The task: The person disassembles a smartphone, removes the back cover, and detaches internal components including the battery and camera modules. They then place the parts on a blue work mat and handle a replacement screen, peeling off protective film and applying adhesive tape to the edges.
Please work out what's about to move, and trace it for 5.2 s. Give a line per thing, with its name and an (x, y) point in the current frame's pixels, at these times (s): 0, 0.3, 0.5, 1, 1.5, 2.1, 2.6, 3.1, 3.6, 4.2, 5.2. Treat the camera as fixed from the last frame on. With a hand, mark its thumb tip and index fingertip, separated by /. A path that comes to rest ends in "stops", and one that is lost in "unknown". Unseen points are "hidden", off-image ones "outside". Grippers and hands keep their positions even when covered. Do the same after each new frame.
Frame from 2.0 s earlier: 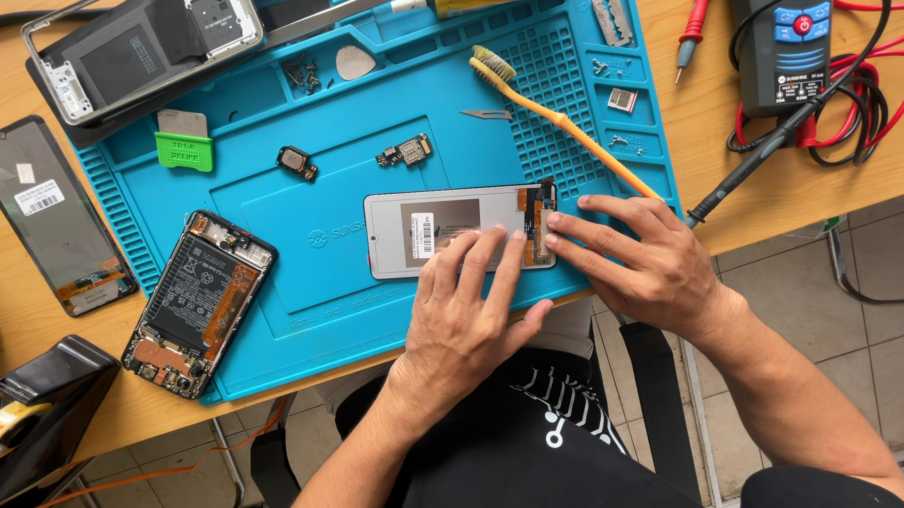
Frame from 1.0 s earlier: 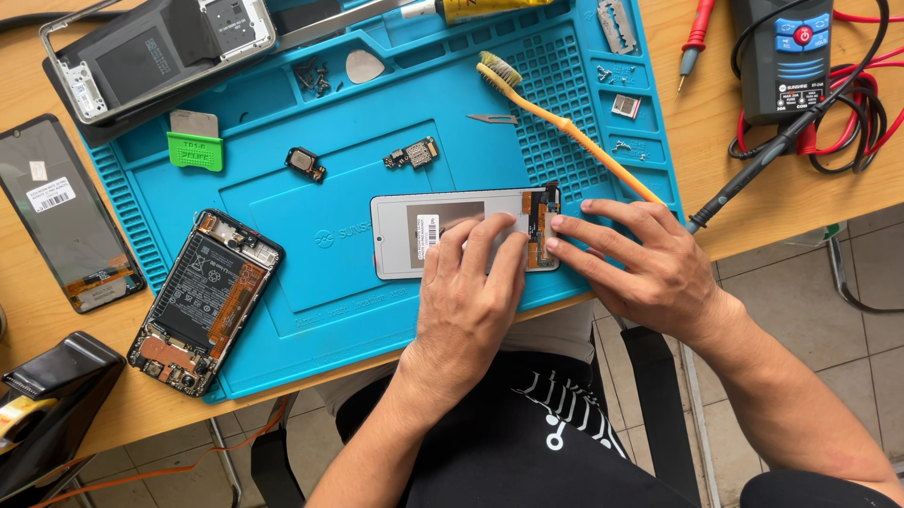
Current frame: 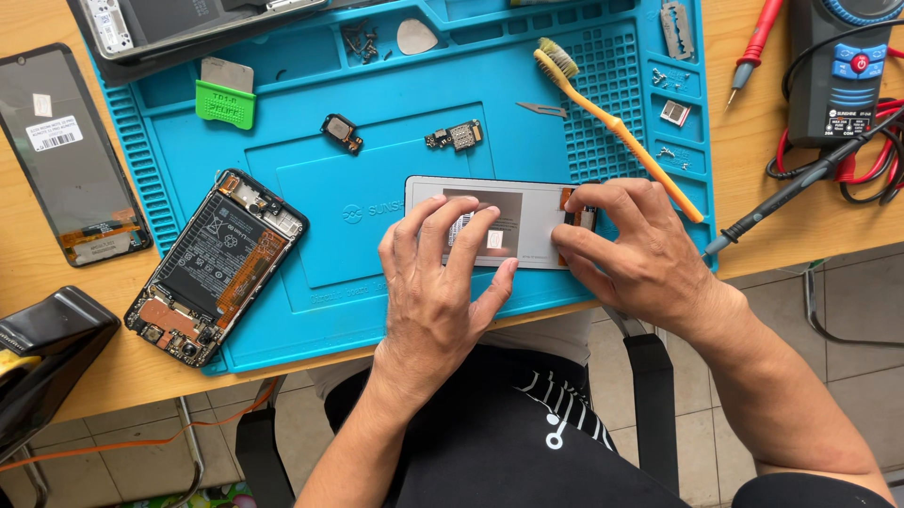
left hand: (513, 263)/(494, 221) (514, 263)/(495, 221) (513, 260)/(502, 226) (555, 251)/(562, 245) (557, 244)/(553, 243) (555, 264)/(557, 262) (270, 377)/(264, 378) outside outside outside (14, 391)/(36, 350)
right hand: (563, 247)/(563, 245) (561, 250)/(552, 238) (563, 253)/(563, 243) (593, 260)/(576, 252) (595, 260)/(576, 252) (594, 261)/(576, 252) (607, 255)/(585, 247) outside/(8, 365) (20, 344)/(15, 338) (39, 350)/(60, 334) (56, 316)/outside

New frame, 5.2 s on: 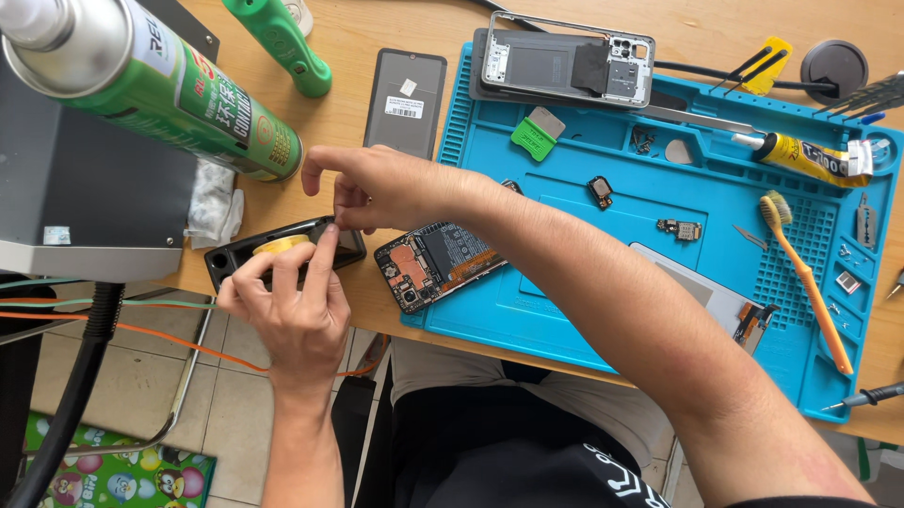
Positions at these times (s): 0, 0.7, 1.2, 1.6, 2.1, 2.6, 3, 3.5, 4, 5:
replacement phone screen with silver back: (703, 292) (703, 292) (703, 292) (703, 292) (693, 305) (695, 303) (686, 305) stops
left hand: (317, 262)/(341, 240) (313, 348)/(311, 357) (549, 389)/(537, 361) (674, 402)/(652, 396) (712, 339)/(722, 333) (729, 332)/(733, 332) (732, 338)/(721, 335) (742, 345)/(724, 349) (729, 346)/(719, 347) (728, 387)/(734, 346)
right hand: (344, 222)/(317, 200) (446, 215)/(407, 160) (634, 352)/(609, 308) (722, 418)/(721, 373) (792, 378)/(761, 360) (779, 378)/(756, 360) stops

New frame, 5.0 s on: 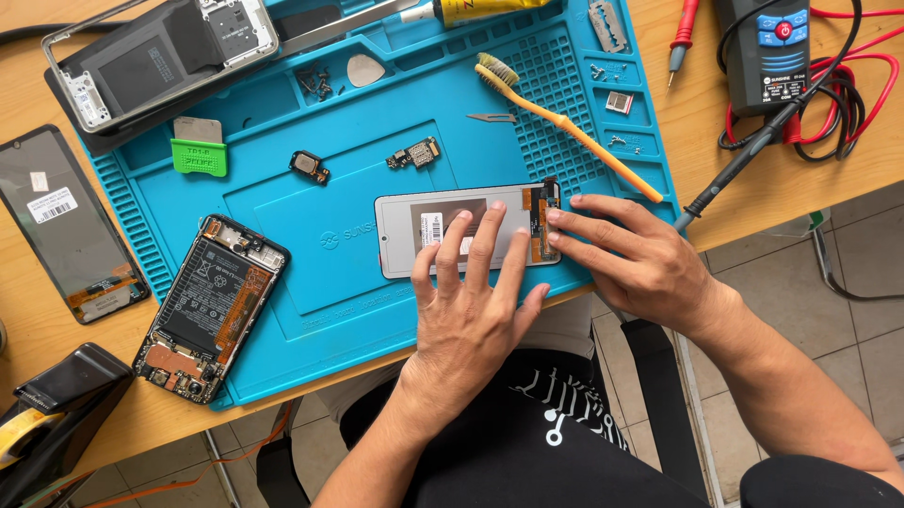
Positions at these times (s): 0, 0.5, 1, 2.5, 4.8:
replacement phone screen with silver back: (466, 230) (467, 230) (468, 230) (467, 230) (250, 472)
left hand: (544, 290)/(527, 248) (547, 289)/(530, 240) (550, 288)/(534, 239) (568, 315)/(542, 251) outside
right hand: (587, 258)/(548, 254) (588, 262)/(553, 249) (586, 265)/(553, 245) (586, 261)/(553, 246) (182, 425)/(182, 424)

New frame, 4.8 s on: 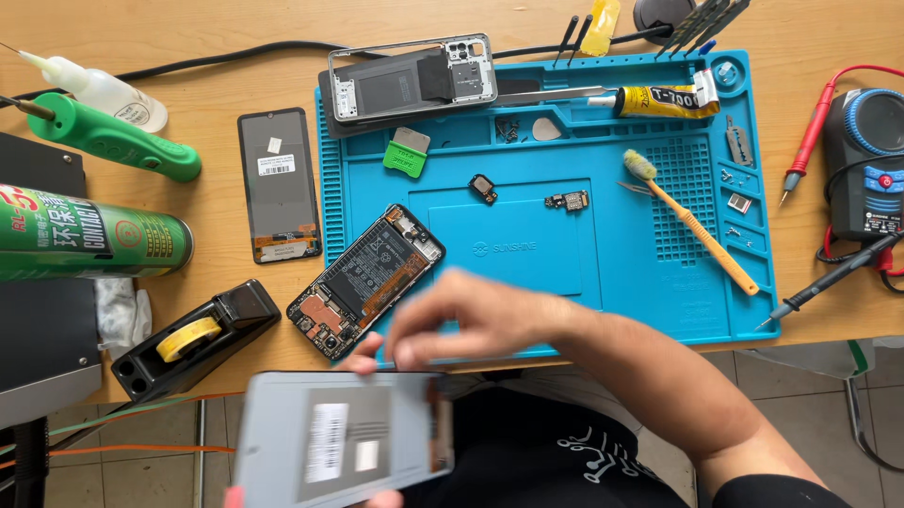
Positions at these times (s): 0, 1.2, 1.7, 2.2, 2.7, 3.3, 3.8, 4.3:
replacement phone screen with silver back: (346, 439) (458, 253) (507, 265) (523, 260) (553, 259) (592, 269) (600, 274) (634, 309)
open phone chassis with battery: (366, 281) (616, 265) (615, 270) (606, 270) (588, 266) (609, 281) hidden hidden
left hand: outside/(278, 491) (437, 318)/(458, 232) (494, 342)/(501, 263) (513, 340)/(514, 262) (549, 337)/(538, 260) (596, 350)/(580, 274) (604, 357)/(596, 284) (604, 379)/(632, 352)
right hand: (396, 352)/(383, 355) (675, 290)/(578, 227) (657, 315)/(588, 233) (647, 321)/(584, 247) (600, 320)/(582, 252) (593, 321)/(588, 256) (614, 333)/(592, 260) (698, 316)/(596, 266)

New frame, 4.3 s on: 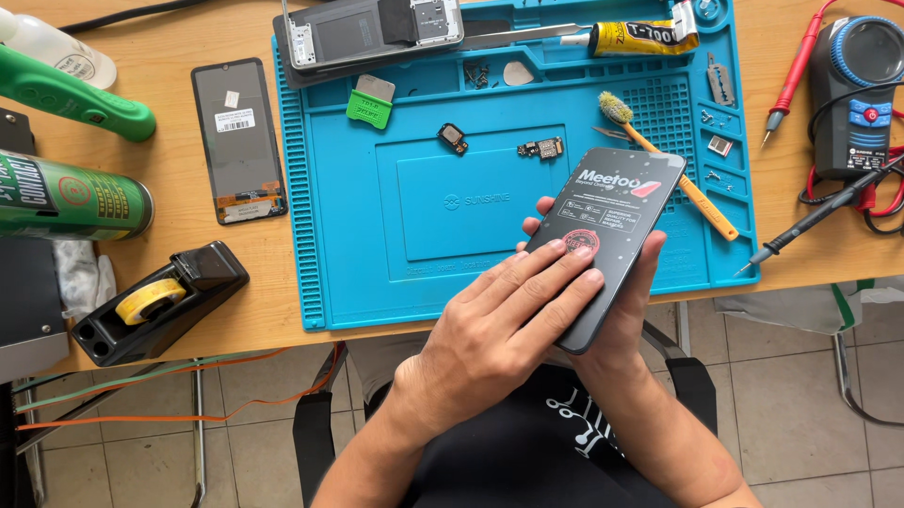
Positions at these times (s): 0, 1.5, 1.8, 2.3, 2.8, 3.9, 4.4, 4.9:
replacement phone screen with silver back: (600, 243) (606, 308) (607, 302) hidden hidden hidden hidden hidden
open phone chassis with battery: hidden hidden hidden (559, 233) (605, 245) (723, 285) (731, 334) (728, 383)
left hand: (567, 313)/(595, 283) (572, 368)/(603, 351) (568, 355)/(590, 339) (501, 282)/(491, 251) (535, 282)/(524, 250) (552, 361)/(563, 344) (564, 375)/(573, 346) (568, 375)/(573, 342)
right hand: (665, 247)/(566, 205) (683, 309)/(578, 263) (682, 316)/(581, 262) (629, 318)/(659, 247) (592, 273)/(594, 197) (702, 302)/(746, 229) (719, 352)/(732, 262) (697, 400)/(719, 309)

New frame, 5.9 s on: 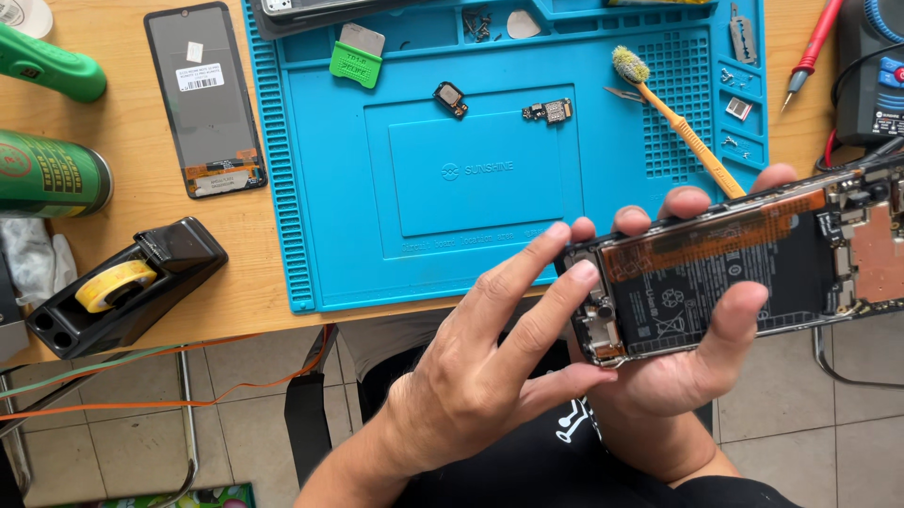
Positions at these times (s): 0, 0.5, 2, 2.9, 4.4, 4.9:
open phone chassis with battery: (742, 265) (751, 287) (701, 217) (712, 258) (774, 380) (763, 393)
left hand: (615, 385)/(588, 286) (616, 411)/(590, 312) (592, 373)/(564, 212) (612, 370)/(617, 275) (579, 387)/(606, 370) (583, 376)/(603, 357)
right hand: (759, 296)/(773, 192) (806, 345)/(793, 211) (723, 302)/(658, 161) (767, 280)/(732, 186) (823, 485)/(847, 354) (781, 498)/(848, 397)

